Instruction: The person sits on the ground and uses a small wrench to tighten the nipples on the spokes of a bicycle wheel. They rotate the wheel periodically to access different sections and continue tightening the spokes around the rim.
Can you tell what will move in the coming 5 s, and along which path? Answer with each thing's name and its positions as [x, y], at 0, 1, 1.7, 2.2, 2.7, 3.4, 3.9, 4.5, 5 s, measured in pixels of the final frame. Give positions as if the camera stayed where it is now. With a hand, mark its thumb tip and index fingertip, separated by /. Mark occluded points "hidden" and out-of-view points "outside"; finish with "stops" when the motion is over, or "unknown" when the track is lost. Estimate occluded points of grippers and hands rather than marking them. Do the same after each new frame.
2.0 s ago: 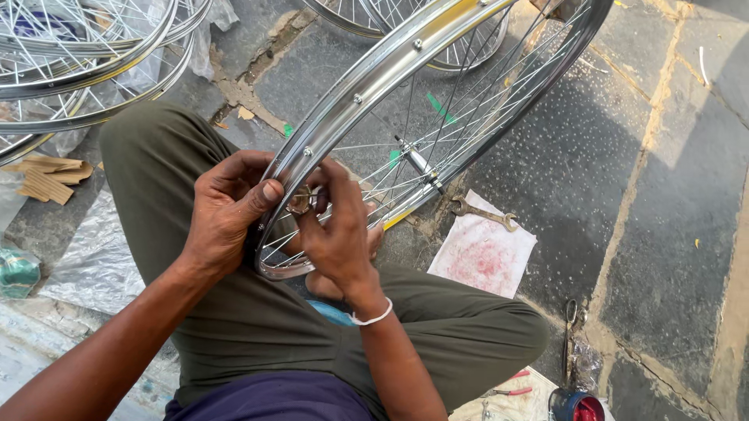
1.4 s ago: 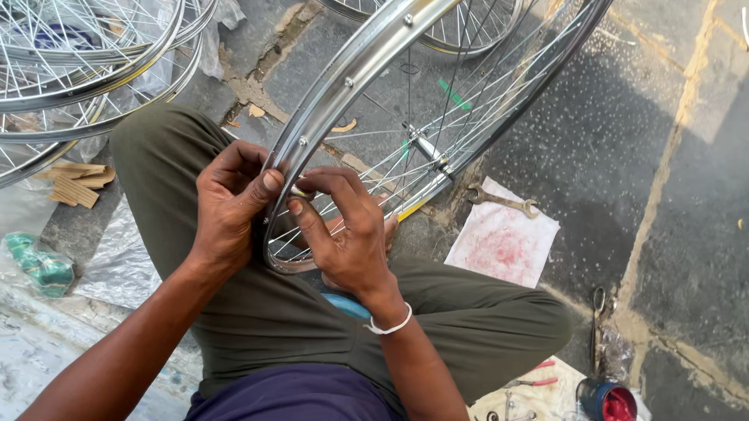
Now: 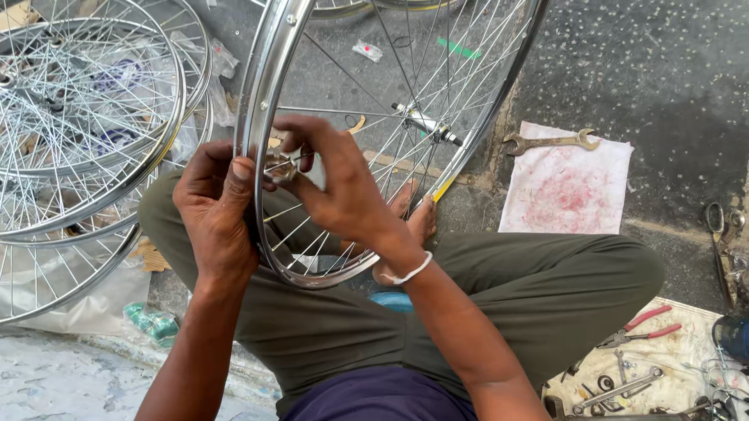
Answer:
chrome spoked bicycle wheel: [423, 122] [417, 127] [353, 152] [368, 134] [352, 140] [348, 143] [362, 146] [351, 141] [379, 125]
small round metal spoke wrench: [280, 168] [273, 173] [327, 152] [303, 182] [271, 198] [281, 188] [282, 188] [284, 177] [269, 193]
left hand: [239, 165]/[250, 160] [241, 164]/[251, 156] [221, 118]/[254, 169] [258, 180]/[269, 203] [233, 182]/[249, 181] [236, 176]/[254, 175] [242, 178]/[256, 175] [222, 131]/[248, 160] [234, 190]/[247, 216]
right hand: [277, 187]/[282, 143] [274, 188]/[280, 131] [311, 162]/[321, 142] [287, 201]/[300, 168] [277, 218]/[275, 188] [276, 194]/[279, 155] [276, 202]/[278, 175] [292, 189]/[290, 174] [284, 220]/[275, 185]

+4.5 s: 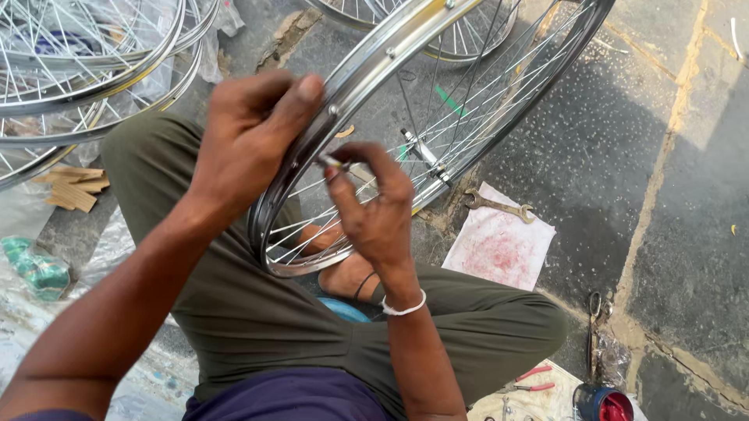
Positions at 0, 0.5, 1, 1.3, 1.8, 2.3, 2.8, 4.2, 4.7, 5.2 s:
chrome spoked bicycle wheel: [424, 153] [438, 147] [444, 145] [441, 153] [439, 154] [438, 155] [439, 148] [425, 149] [426, 155] [427, 157]
small round metal spoke wrench: [331, 161] [317, 172] [319, 177] [321, 183] [318, 179] [314, 182] [315, 180] [303, 197] stops
left hand: [314, 100]/[313, 134] [286, 157]/[280, 185] [294, 160]/[293, 156] [292, 161]/[293, 158] [289, 164]/[290, 163] [292, 165]/[291, 165] [296, 148]/[294, 155] [274, 184]/[282, 183] stops
right hand: [335, 175]/[338, 160] [324, 202]/[323, 166] [311, 188]/[328, 150] [315, 187]/[328, 142] [316, 194]/[321, 173] [311, 202]/[322, 163] [311, 194]/[322, 174] [302, 210]/[323, 168] [301, 214]/[310, 184] [300, 223]/[312, 181]

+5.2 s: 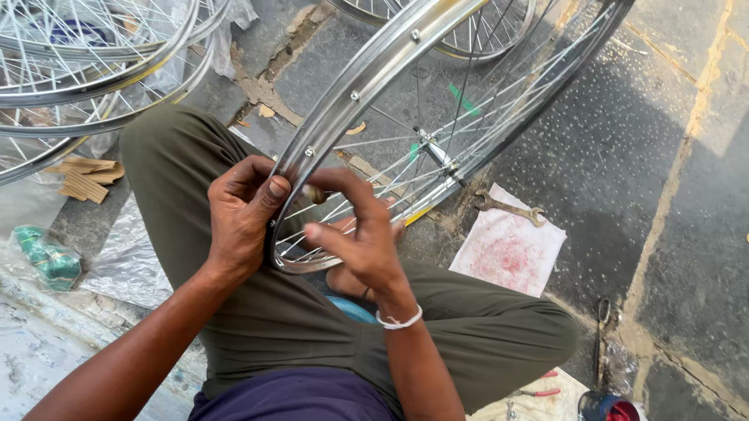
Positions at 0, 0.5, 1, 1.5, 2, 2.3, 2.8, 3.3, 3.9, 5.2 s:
chrome spoked bicycle wheel: [438, 153] [443, 149] [461, 153] [463, 156] [459, 152] [460, 152] [464, 147] [431, 147] [431, 144] [443, 150]
small round metal spoke wrench: [312, 193] [302, 200] [331, 142] [332, 156] [331, 157] [330, 156] [339, 151] [398, 149] [333, 181] [323, 183]
left hand: [281, 180]/[287, 176] [279, 178]/[280, 173] [305, 125]/[307, 132] [309, 135]/[308, 133] [310, 137]/[307, 131] [310, 137]/[310, 130] [316, 138]/[313, 131] [330, 80]/[323, 138] [300, 165]/[299, 174] [297, 164]/[301, 161]
right hand: [306, 218]/[319, 175] [303, 229]/[310, 186] [336, 175]/[344, 130] [324, 182]/[336, 135] [327, 169]/[342, 117] [323, 169]/[344, 117] [328, 167]/[349, 141] [377, 158]/[398, 142] [323, 192]/[345, 154] [313, 204]/[321, 172]

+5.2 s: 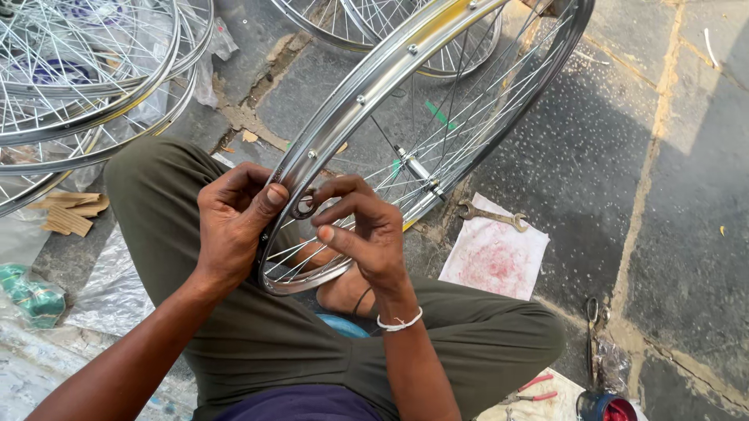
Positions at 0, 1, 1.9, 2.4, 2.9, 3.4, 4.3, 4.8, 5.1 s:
chrome spoked bicycle wheel: [418, 168] [450, 155] [450, 163] [445, 166] [444, 161] [448, 164] [443, 161] [419, 160] [429, 152]
small round metal spoke wrench: [304, 206] [337, 203] [312, 200] [305, 206] [301, 201] [313, 199] [319, 190] [373, 196] [337, 199]
left hand: [279, 190]/[284, 186] [299, 154]/[302, 180] [278, 193]/[276, 189] [275, 191]/[276, 189] [276, 193]/[277, 189] [282, 197]/[282, 191] [288, 191]/[296, 185] [323, 141]/[330, 174] [308, 188]/[302, 216]
right hand: [295, 227]/[302, 196] [315, 223]/[337, 203] [313, 220]/[315, 186] [297, 233]/[306, 185] [303, 219]/[311, 171] [312, 225]/[317, 191] [304, 209]/[324, 185] [356, 199]/[375, 183] [334, 215]/[336, 189]

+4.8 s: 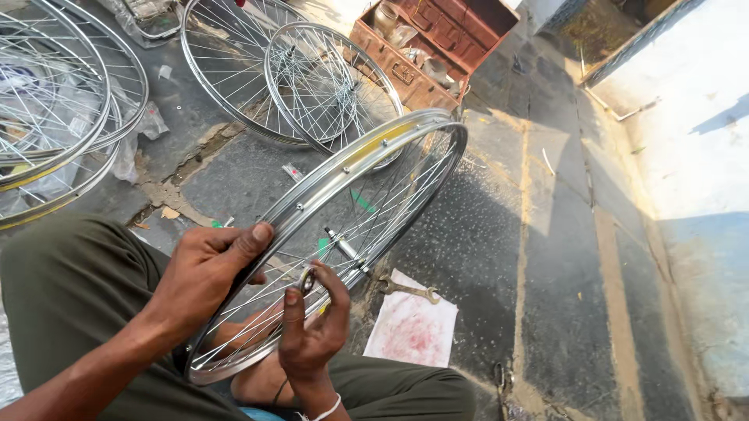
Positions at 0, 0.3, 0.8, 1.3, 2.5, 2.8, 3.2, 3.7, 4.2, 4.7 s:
chrome spoked bicycle wheel: [348, 249] [356, 242] [350, 247] [351, 244] [352, 245] [360, 242] [364, 253] stops
small round metal spoke wrench: [307, 281] [272, 283] [253, 294] [257, 283] [301, 256] [280, 240] [276, 254] [278, 251] [286, 246] [279, 246]
left hand: [264, 231]/[267, 260] [244, 273]/[234, 300] [231, 277]/[236, 274] [234, 268]/[240, 267] [252, 236]/[248, 253] [256, 234]/[253, 239] [258, 239]/[256, 239] [262, 237]/[261, 235] [262, 241]/[261, 239] [264, 235]/[264, 231]
right hand: [291, 283]/[309, 269] [268, 299]/[271, 273] [245, 314]/[255, 290] [248, 303]/[260, 264] [287, 267]/[303, 246] [277, 267]/[280, 243] [262, 272]/[270, 242] [276, 259]/[287, 234] [274, 261]/[283, 246] [262, 268]/[271, 239]

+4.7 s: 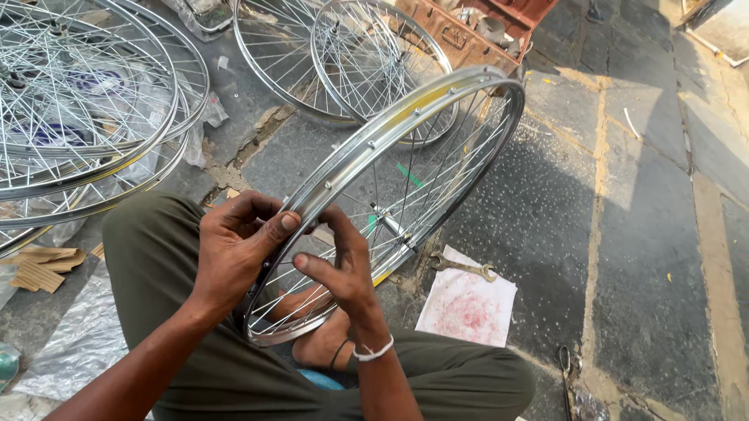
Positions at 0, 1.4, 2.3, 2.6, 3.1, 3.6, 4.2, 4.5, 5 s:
small round metal spoke wrench: [309, 227] [313, 240] [316, 241] [313, 243] [318, 252] [356, 239] [342, 252] hidden hidden
left hand: [293, 216]/[294, 212] [289, 230]/[290, 232] [285, 236]/[295, 229] [286, 237]/[299, 233] [298, 233]/[303, 235] [326, 219]/[319, 237] [322, 232]/[310, 252] [327, 234]/[301, 243] [316, 216]/[300, 211]
right hand: [293, 249]/[301, 220] [302, 256]/[318, 234] [296, 252]/[314, 236] [305, 256]/[318, 240] [299, 253]/[319, 236] [343, 239]/[347, 218] [323, 248]/[333, 219] [326, 255]/[344, 210] [323, 241]/[331, 225]

